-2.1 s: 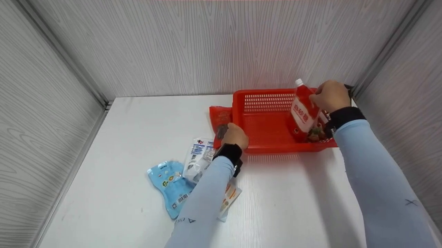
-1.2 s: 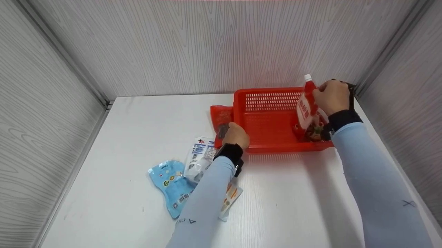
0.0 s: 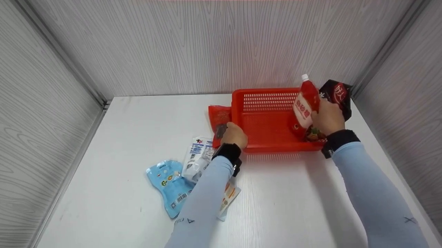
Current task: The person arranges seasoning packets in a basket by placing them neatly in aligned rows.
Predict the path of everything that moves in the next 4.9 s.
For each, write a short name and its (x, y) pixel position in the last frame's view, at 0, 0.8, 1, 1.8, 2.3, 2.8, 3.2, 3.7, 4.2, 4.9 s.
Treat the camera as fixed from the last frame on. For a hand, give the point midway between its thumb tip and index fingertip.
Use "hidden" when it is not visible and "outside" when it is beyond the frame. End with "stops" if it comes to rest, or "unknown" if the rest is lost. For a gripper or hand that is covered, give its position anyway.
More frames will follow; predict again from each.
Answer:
red dried chili packet: (220, 123) (220, 123) (220, 123) (220, 123) (221, 124) (221, 124) (221, 124) (221, 123) (221, 122) (214, 114)
left hand: (235, 128) (236, 128) (235, 127) (211, 121) (217, 129) (222, 132) (223, 134) (224, 133) (220, 130) (210, 120)
right hand: (309, 105) (307, 108) (307, 111) (295, 133) (274, 160) (267, 169) stops

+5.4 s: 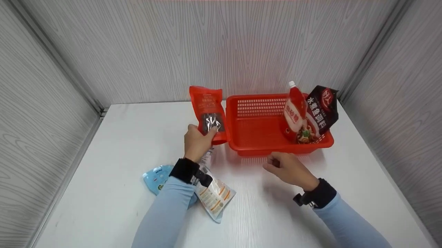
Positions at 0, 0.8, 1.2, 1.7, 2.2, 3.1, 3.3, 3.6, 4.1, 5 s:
red dried chili packet: (209, 116) (249, 137) (258, 149) (254, 161) (253, 170) (259, 176) (260, 177) (261, 178) (265, 178) (265, 178)
left hand: (206, 126) (239, 153) (248, 164) (246, 159) (248, 163) (253, 168) (253, 170) (253, 170) (232, 141) (228, 128)
right hand: (263, 163) (269, 140) (261, 147) (257, 158) (258, 160) (259, 156) (259, 157) (260, 158) (265, 157) (266, 157)

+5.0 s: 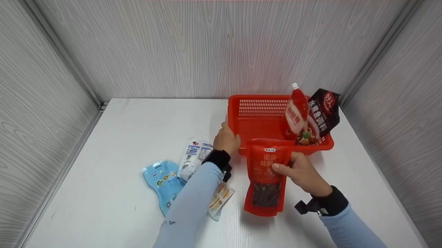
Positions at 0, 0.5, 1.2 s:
red dried chili packet: (267, 177) (268, 172) (270, 165)

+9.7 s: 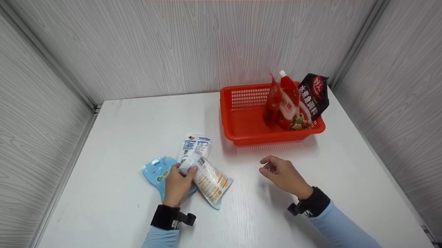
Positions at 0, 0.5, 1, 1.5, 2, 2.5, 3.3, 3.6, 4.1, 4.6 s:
white pouch with orange stripes: (209, 179) (209, 179) (210, 177) (218, 171) (236, 172) (238, 171) (248, 161) (247, 159) (250, 157) (253, 155)
left hand: (186, 162) (188, 161) (191, 160) (197, 154) (218, 152) (223, 149) (240, 172) (237, 170) (232, 163) (223, 157)
right hand: (257, 164) (256, 164) (257, 162) (254, 162) (243, 160) (238, 167) (250, 157) stops

